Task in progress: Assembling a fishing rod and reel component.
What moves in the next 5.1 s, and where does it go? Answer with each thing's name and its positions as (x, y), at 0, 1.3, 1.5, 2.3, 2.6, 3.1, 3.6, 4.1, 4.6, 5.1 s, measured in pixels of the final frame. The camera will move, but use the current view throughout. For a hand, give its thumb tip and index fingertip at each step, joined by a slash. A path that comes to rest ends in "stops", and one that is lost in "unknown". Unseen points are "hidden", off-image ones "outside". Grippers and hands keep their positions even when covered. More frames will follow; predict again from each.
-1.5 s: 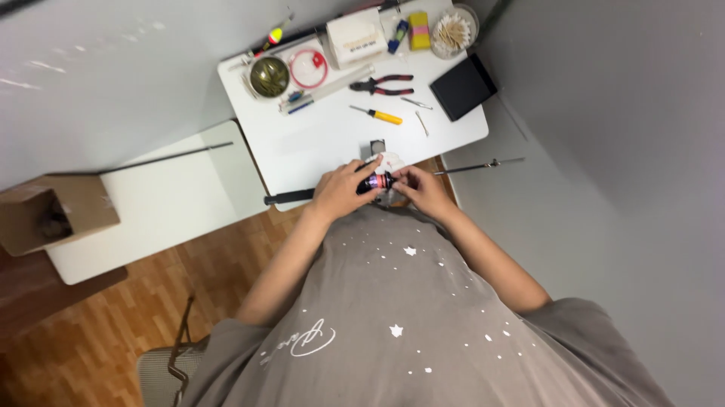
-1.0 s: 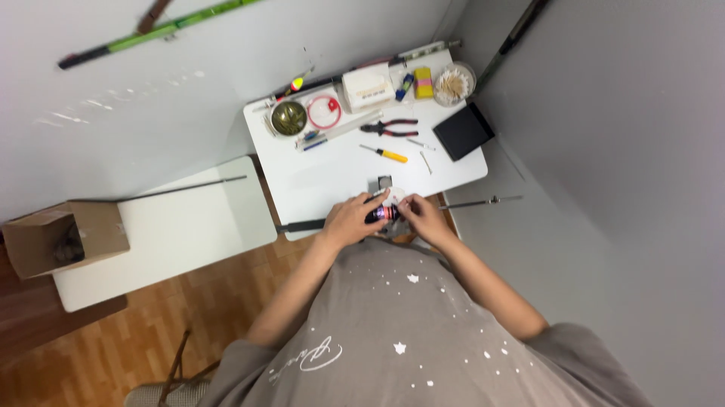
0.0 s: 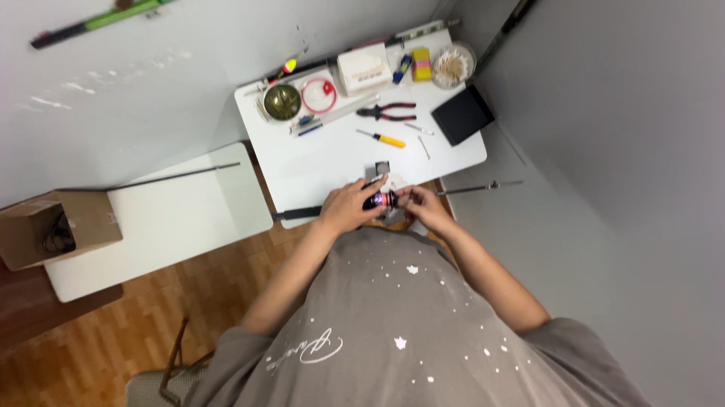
left hand: (383, 209)/(387, 177) (382, 210)/(386, 177) (381, 209)/(385, 176) (383, 208)/(387, 176) (383, 210)/(386, 178) (381, 207)/(385, 177) (381, 210)/(387, 178) (382, 208)/(386, 178) (387, 210)/(389, 176) (400, 210)/(402, 177)
right hand: (403, 202)/(397, 197) (396, 192)/(400, 199) (398, 204)/(395, 197) (397, 196)/(396, 198) (397, 190)/(402, 207) (396, 200)/(395, 196) (395, 192)/(398, 208) (400, 199)/(396, 195) (402, 194)/(403, 205) (408, 193)/(409, 208)

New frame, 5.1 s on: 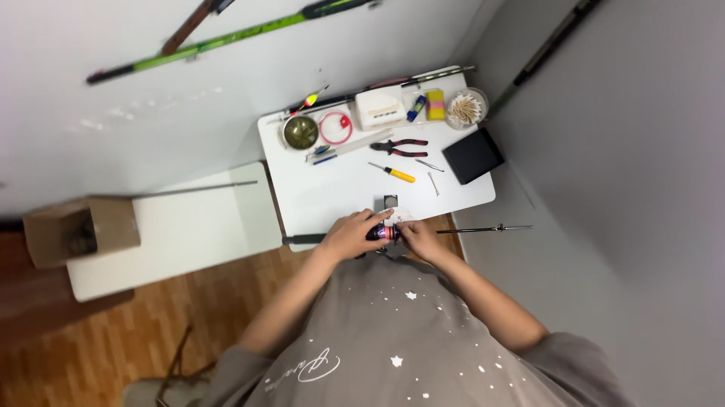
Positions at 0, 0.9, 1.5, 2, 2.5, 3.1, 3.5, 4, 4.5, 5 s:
clear plastic tube with blue label: (351, 147) (351, 147) (355, 128) (361, 129) (365, 168) (360, 177) (362, 181) stops
left hand: (385, 243)/(391, 211) (343, 148)/(348, 135) (344, 143)/(347, 139) (348, 144)/(359, 140) (347, 193)/(356, 185) (343, 202)/(352, 194) (345, 204)/(353, 197) (346, 206)/(354, 198) (346, 206)/(354, 200) (360, 211)/(357, 201)
right hand: (397, 225)/(398, 239) (394, 207)/(397, 214) (399, 225)/(402, 213) (395, 215)/(398, 221) (378, 229)/(375, 224) (386, 226)/(386, 230) (411, 227)/(412, 225) (380, 225)/(383, 203) (389, 211)/(390, 223) (403, 239)/(407, 247)

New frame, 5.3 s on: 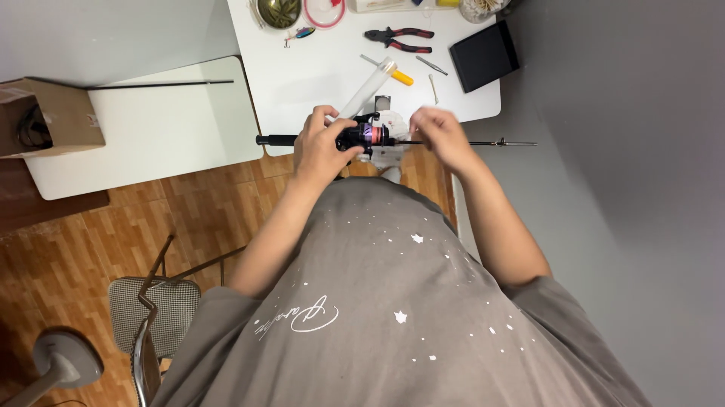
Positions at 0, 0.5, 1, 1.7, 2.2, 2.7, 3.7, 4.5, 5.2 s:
clear plastic tube with blue label: (358, 101) (356, 94) (356, 87) (353, 86) (355, 83) (356, 87) (362, 146) (360, 168) (359, 182)
pink fishing line: hidden hidden hidden hidden hidden hidden hidden (385, 154) (379, 179)
left hand: (360, 153)/(353, 126) (354, 135)/(352, 126) (350, 130)/(350, 121) (347, 129)/(348, 122) (347, 128)/(348, 120) (346, 131)/(347, 124) (370, 159)/(380, 137) (375, 181)/(374, 163) (373, 196)/(373, 178)
right hand: (410, 125)/(409, 140) (428, 144)/(432, 127) (390, 154)/(391, 152) (437, 125)/(437, 133) (392, 157)/(395, 136) (392, 134)/(390, 143) (421, 127)/(425, 124) (397, 121)/(398, 119) (382, 139)/(382, 135)

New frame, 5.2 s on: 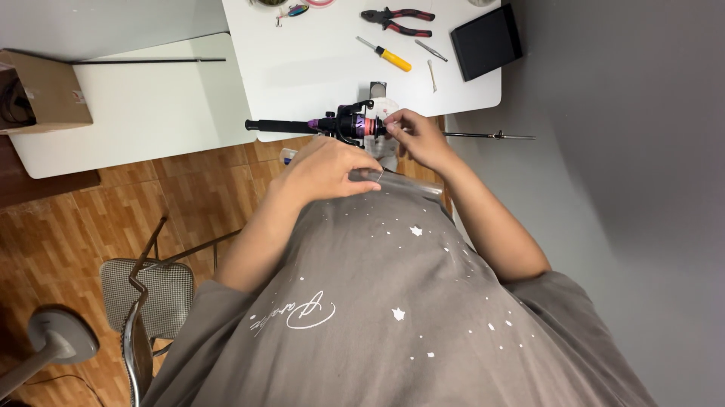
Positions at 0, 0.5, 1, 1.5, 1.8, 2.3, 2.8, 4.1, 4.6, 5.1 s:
clear plastic tube with blue label: (362, 174) (363, 177) (362, 177) (363, 179) (362, 178) (364, 168) (365, 137) (367, 145) (383, 169) (377, 156)
pink fishing line: (382, 170) (383, 171) (381, 171) (381, 175) (379, 177) (381, 167) (395, 154) (395, 150) (402, 164) (398, 161)
left hand: (376, 189)/(376, 171) (377, 193)/(378, 174) (376, 192)/(376, 172) (376, 194)/(376, 175) (376, 193)/(375, 176) (379, 183)/(376, 165) (380, 149)/(379, 122) (384, 157)/(386, 136) (394, 183)/(401, 155) (383, 169)/(397, 146)
right hand: (386, 129)/(387, 124) (386, 134)/(387, 127) (381, 133)/(382, 128) (374, 130)/(376, 116) (384, 141)/(380, 113) (399, 173)/(384, 145) (398, 186)/(397, 185) (410, 174)/(412, 170) (413, 142)/(410, 142) (404, 172)/(400, 161)

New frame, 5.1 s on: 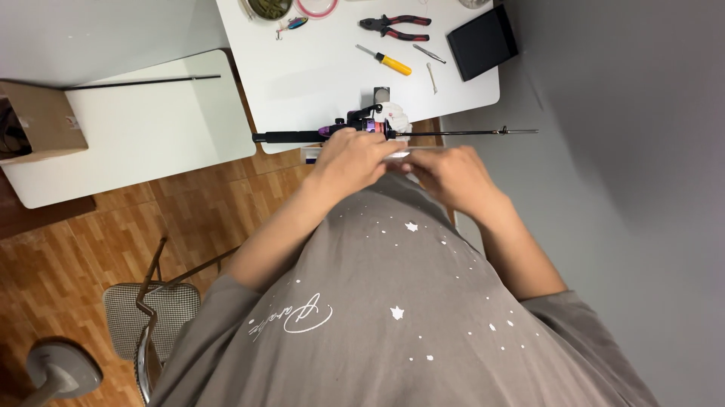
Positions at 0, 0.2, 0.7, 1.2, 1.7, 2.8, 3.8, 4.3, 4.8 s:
clear plastic tube with blue label: (383, 155) (389, 173) (369, 145) (383, 180) (366, 164) (367, 145) (378, 173) stops
pink fishing line: (404, 158) (407, 173) (395, 149) (399, 180) (386, 172) (392, 150) (394, 166) (395, 174) (394, 176)
left hand: (390, 167)/(402, 145) (404, 188)/(407, 172) (389, 157)/(389, 132) (396, 192)/(393, 170) (382, 165)/(377, 159) (385, 149)/(387, 133) (389, 177)/(383, 181) (390, 198)/(385, 168) (387, 188)/(380, 167)
right hand: (411, 168)/(406, 158) (414, 146)/(413, 145) (398, 174)/(400, 173) (408, 161)/(406, 163) (391, 191)/(394, 193) (395, 177)/(398, 176) (396, 192)/(393, 168) (397, 180)/(401, 166) (389, 192)/(400, 162)

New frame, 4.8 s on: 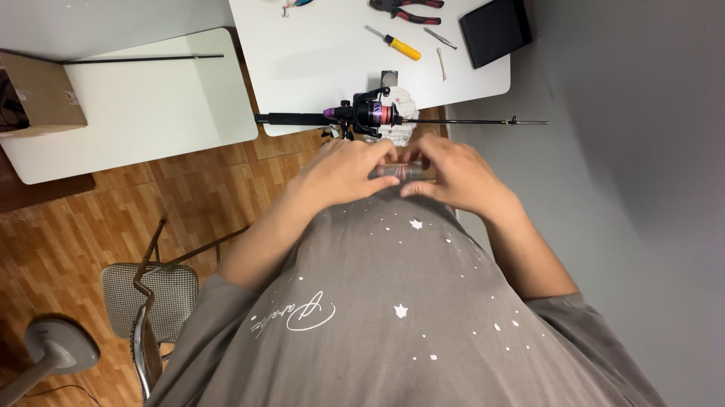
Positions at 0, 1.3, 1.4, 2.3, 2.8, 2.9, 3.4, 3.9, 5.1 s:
clear plastic tube with blue label: (387, 172) (386, 164) (386, 166) (384, 172) (386, 174) (388, 170) (374, 138) (390, 161) (380, 160)
pink fishing line: (403, 172) (403, 165) (404, 167) (400, 173) (399, 176) (398, 171) (398, 151) (404, 164) (398, 161)
left hand: (395, 183)/(389, 162) (397, 185)/(381, 156) (389, 179)/(382, 158) (389, 189)/(380, 162) (385, 188)/(392, 164) (386, 185)/(390, 160) (376, 154)/(373, 130) (388, 176)/(399, 156) (399, 175)/(387, 151)
right hand: (397, 188)/(409, 158) (409, 178)/(411, 157) (413, 175)/(417, 157) (405, 192)/(413, 163) (418, 150)/(401, 132) (402, 163)/(393, 146) (407, 177)/(406, 169) (412, 154)/(412, 149) (407, 155)/(409, 145)

